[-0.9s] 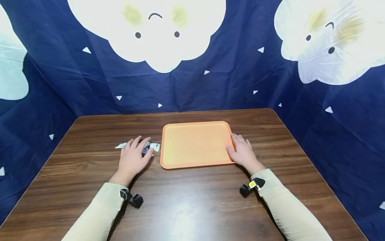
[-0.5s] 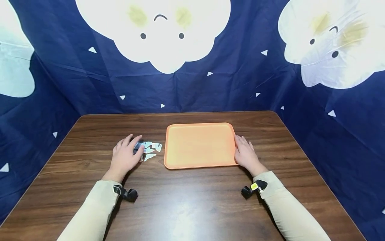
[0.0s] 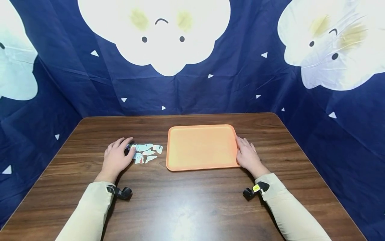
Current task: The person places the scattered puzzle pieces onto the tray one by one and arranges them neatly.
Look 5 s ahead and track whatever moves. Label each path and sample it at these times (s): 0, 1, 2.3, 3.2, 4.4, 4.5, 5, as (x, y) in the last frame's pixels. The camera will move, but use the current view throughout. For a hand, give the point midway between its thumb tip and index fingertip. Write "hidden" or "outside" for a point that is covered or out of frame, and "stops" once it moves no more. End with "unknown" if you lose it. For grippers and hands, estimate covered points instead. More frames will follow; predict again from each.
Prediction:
long light blue puzzle piece with yellow print: (133, 147) (132, 146) (130, 143) (140, 139) (156, 135) (157, 135) (160, 132)
left hand: (127, 142) (130, 145) (128, 140) (136, 136) (154, 132) (155, 132) (159, 129)

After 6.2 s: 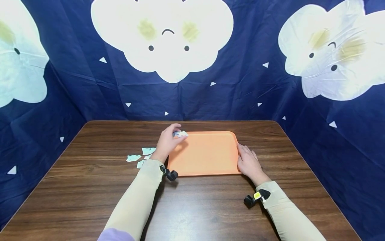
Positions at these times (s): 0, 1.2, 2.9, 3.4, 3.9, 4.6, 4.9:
long light blue puzzle piece with yellow print: (180, 134) (187, 139) (188, 141) stops
left hand: (179, 131) (185, 136) (185, 139) (186, 139) (174, 136) (146, 143) (141, 146)

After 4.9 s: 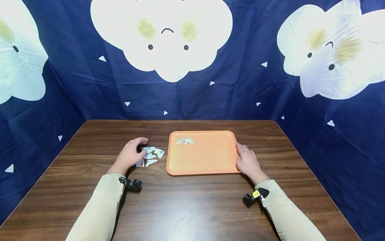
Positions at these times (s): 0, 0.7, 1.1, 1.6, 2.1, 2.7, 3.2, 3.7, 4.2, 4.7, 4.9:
light blue puzzle piece with dark mark: (149, 150) (148, 149) (147, 147) (148, 145) (153, 144) (162, 140) (170, 138) (179, 138) (185, 137) (191, 138) (193, 138)
left hand: (140, 145) (140, 147) (140, 145) (141, 143) (146, 141) (155, 138) (164, 136) (172, 135) (179, 134) (185, 135) (188, 136)

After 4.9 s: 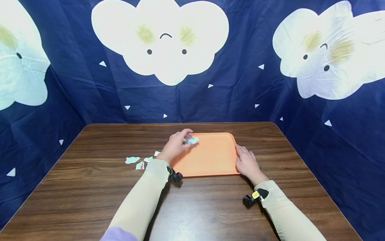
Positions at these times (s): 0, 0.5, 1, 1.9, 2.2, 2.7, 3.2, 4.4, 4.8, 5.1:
light blue puzzle piece with dark mark: (192, 140) (198, 142) stops
left hand: (187, 138) (193, 139) (195, 140) (195, 140) (195, 139) (188, 139) (175, 143) (154, 153) (143, 157) (134, 159)

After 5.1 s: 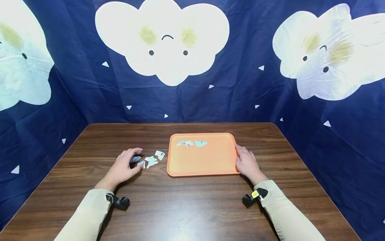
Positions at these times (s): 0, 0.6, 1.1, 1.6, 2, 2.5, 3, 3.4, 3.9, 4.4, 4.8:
plain light blue puzzle piece: (135, 159) (133, 159) (132, 159) (131, 159) (131, 160) (130, 161) (130, 161) (129, 161) (129, 160) (134, 157) (148, 152)
left hand: (136, 158) (128, 157) (128, 156) (125, 158) (125, 160) (120, 159) (124, 158) (124, 157) (123, 156) (129, 153) (142, 148)

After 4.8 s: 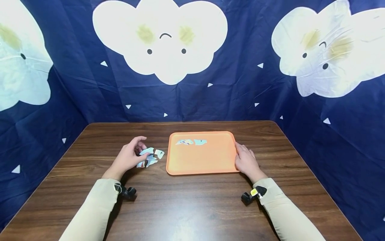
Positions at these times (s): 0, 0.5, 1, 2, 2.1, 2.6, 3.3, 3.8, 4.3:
plain light blue puzzle piece: (147, 151) (163, 147) (178, 144) (202, 142) (203, 142) (209, 143) (214, 143) stops
left hand: (141, 147) (159, 142) (174, 140) (199, 138) (201, 138) (206, 139) (211, 140) stops
right hand: (232, 148) (228, 151) (229, 157) (229, 156) (229, 156) (233, 159) (233, 159) unknown

